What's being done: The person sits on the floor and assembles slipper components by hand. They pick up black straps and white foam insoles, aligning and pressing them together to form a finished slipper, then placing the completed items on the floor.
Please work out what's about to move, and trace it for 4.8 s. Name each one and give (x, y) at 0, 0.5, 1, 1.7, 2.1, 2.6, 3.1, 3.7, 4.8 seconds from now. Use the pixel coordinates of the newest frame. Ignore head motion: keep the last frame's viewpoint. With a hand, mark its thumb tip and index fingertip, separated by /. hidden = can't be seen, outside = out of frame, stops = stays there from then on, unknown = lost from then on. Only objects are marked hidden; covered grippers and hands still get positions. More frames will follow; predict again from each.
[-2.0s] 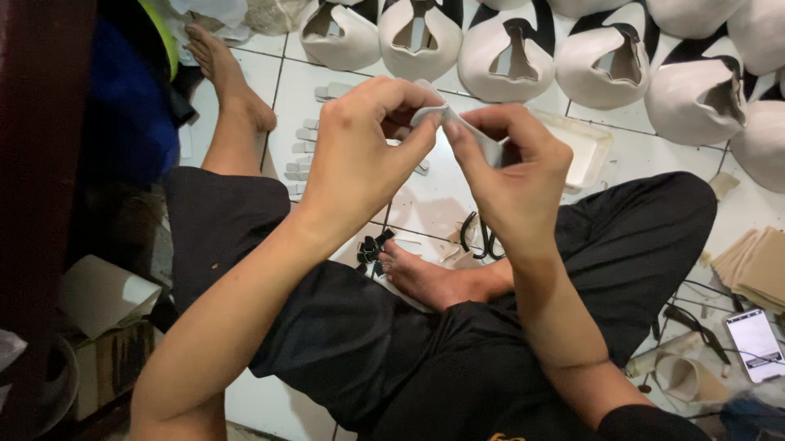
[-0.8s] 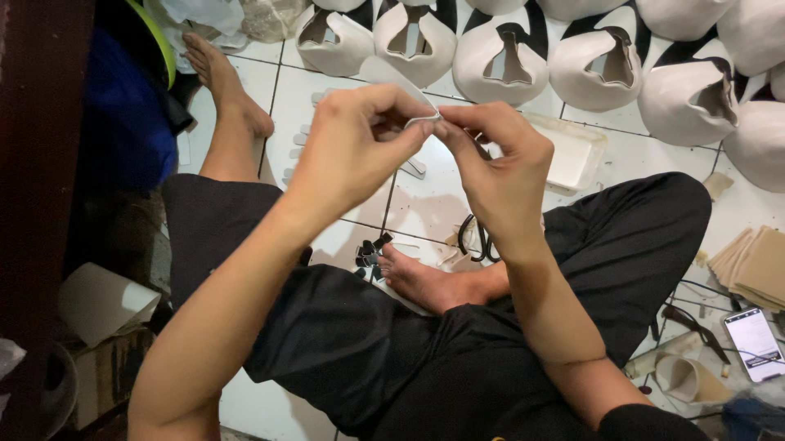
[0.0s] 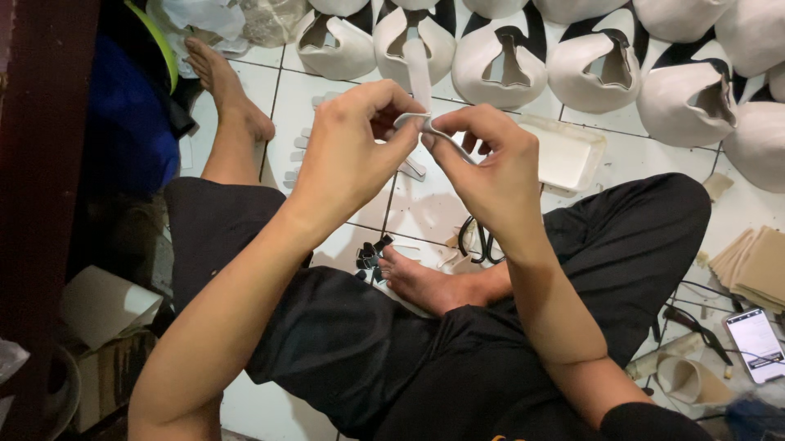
white strap with buckle tab: (432, 123) (421, 126) (461, 130) (474, 131) (476, 128) (484, 115) (497, 116) (457, 151) (399, 169)
left hand: (413, 124)/(421, 121) (413, 133)/(419, 135) (429, 123)/(436, 104) (435, 125)/(444, 115) (435, 122)/(443, 111) (438, 116)/(448, 102) (448, 115)/(456, 104) (450, 144)/(458, 141) (367, 152)/(353, 128)
right hand: (427, 133)/(431, 130) (426, 130)/(433, 131) (461, 140)/(469, 123) (527, 131)/(499, 118) (532, 130)/(524, 122) (549, 116)/(547, 108) (550, 118)/(575, 130) (430, 166)/(433, 143) (415, 164)/(424, 156)

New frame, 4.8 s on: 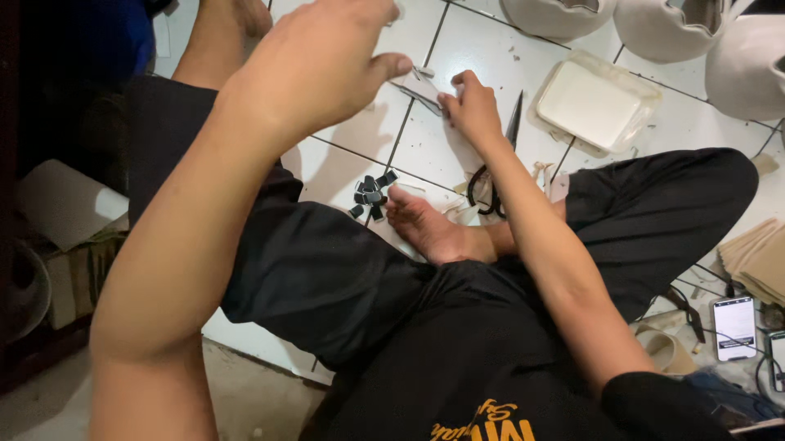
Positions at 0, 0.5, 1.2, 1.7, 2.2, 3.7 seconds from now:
bunch of black straps: hidden hidden (206, 227) (220, 217) (224, 221) (508, 153)
left hand: (402, 65)/(388, 28) (406, 44)/(362, 31) (147, 221)/(134, 228) (241, 220)/(209, 234) (224, 216)/(227, 213) (522, 197)/(488, 147)
right hand: (442, 93)/(454, 84) (384, 204)/(379, 215) (374, 185)/(368, 173) (374, 186)/(370, 175) (396, 185)/(388, 180) (481, 143)/(481, 142)

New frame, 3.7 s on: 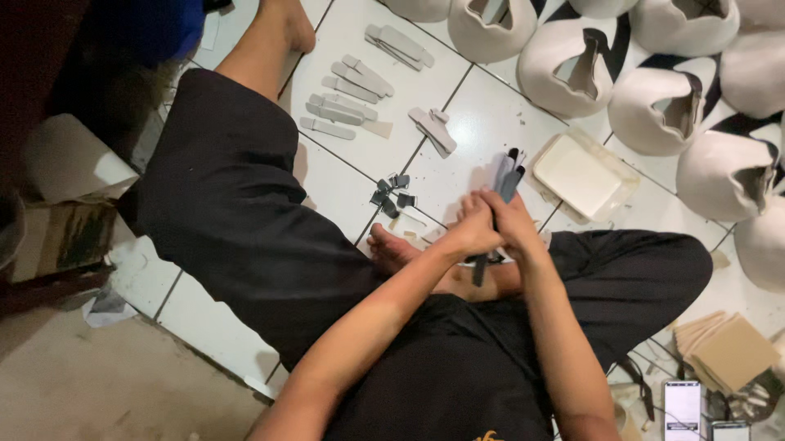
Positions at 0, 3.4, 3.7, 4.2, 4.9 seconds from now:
bunch of black straps: (502, 198) (519, 170) (517, 183) (518, 162) (556, 173)
left hand: (507, 240)/(484, 190) (163, 37)/(168, 37) (439, 160)/(441, 154) (491, 164)/(466, 156) (452, 130)/(442, 136)
right hand: (480, 184)/(480, 184) (477, 178)/(515, 150) (514, 186)/(518, 185) (484, 205)/(491, 198) (548, 213)/(554, 201)

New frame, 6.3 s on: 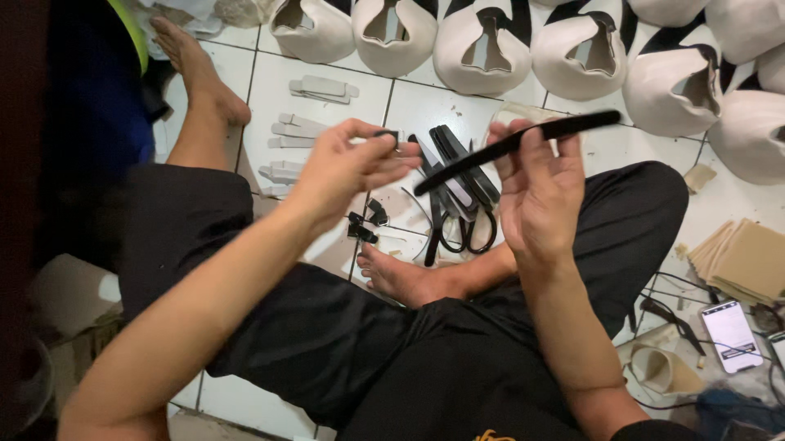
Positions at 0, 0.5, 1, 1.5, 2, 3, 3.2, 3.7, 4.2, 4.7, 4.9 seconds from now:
long black strap: (518, 141) (518, 147) (494, 200) (480, 222) (487, 183) (458, 162) (459, 160) (482, 165) (477, 156) (474, 150) (473, 146)
small black buckle tab: (386, 138) (418, 151) (415, 136) (421, 144) (428, 152) (423, 161) (421, 160) (426, 167) (407, 162) hidden hidden
left hand: (394, 139)/(393, 135) (428, 158)/(424, 147) (419, 140)/(416, 131) (423, 153)/(421, 139) (423, 159)/(429, 145) (433, 171)/(439, 144) (432, 170)/(437, 144) (427, 168)/(437, 153) (417, 163)/(429, 158) (428, 164)/(430, 161) (430, 163)/(431, 164)
right hand: (535, 135)/(543, 126) (511, 146)/(530, 140) (470, 174)/(501, 188) (441, 180)/(466, 194) (444, 173)/(456, 154) (441, 162)/(458, 160) (437, 162)/(449, 155) (474, 171)/(467, 158) (489, 160)/(492, 151) (517, 148)/(510, 154) (534, 146)/(517, 153)

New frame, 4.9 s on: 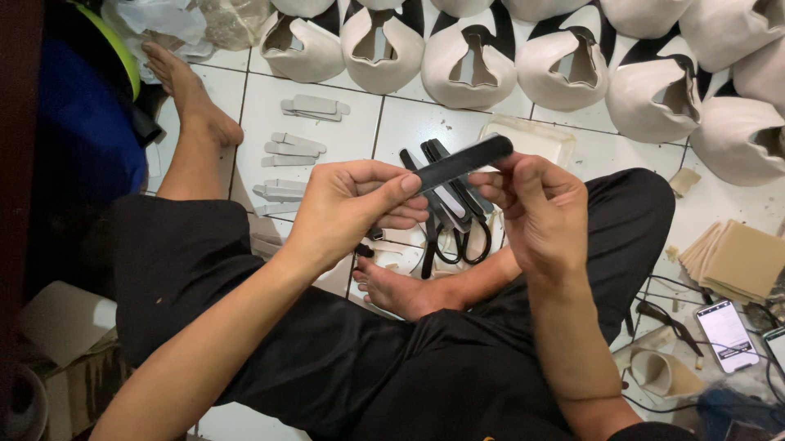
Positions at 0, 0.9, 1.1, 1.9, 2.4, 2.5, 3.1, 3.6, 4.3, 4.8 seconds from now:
long black strap: (460, 164) (474, 185) (465, 188) (435, 208) (432, 235) (424, 239) (405, 221) (419, 231) (426, 202) (423, 216)
small black buckle tab: hidden (390, 200) (385, 205) (396, 218) hidden hidden hidden hidden hidden hidden
left hand: (419, 183)/(420, 183) (422, 200)/(423, 191) (419, 201)/(427, 197) (417, 225)/(426, 221) (425, 198)/(443, 207) (420, 200)/(436, 211) (415, 185)/(426, 197) (419, 215)/(437, 211) (423, 218)/(429, 189) (399, 224)/(404, 230)
right hand: (519, 161)/(504, 169) (520, 191)/(527, 194) (484, 204)/(519, 135) (445, 220)/(457, 176) (430, 206)/(433, 195) (425, 208)/(428, 203) (435, 258)/(425, 265) (439, 215)/(446, 204) (450, 204)/(456, 185) (444, 213)/(446, 200)

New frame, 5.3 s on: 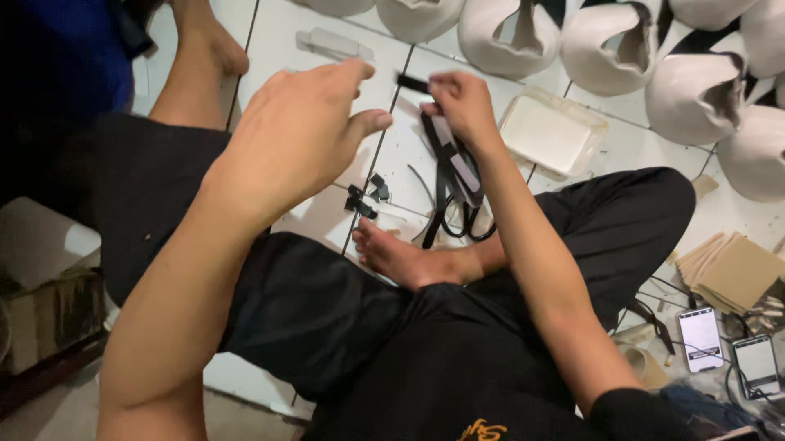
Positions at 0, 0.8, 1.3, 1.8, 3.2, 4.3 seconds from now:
long black strap: hidden hidden (447, 168) (465, 185) hidden (519, 223)
left hand: (382, 114)/(352, 95) (391, 140)/(359, 110) (421, 146)/(399, 118) (461, 155)/(463, 167) (452, 161)/(452, 171) (388, 173)/(375, 165)
right hand: (432, 84)/(431, 86) (430, 162)/(445, 148) (438, 176)/(447, 157) (459, 178)/(469, 169) (497, 238)/(494, 239) (519, 208)/(515, 214)

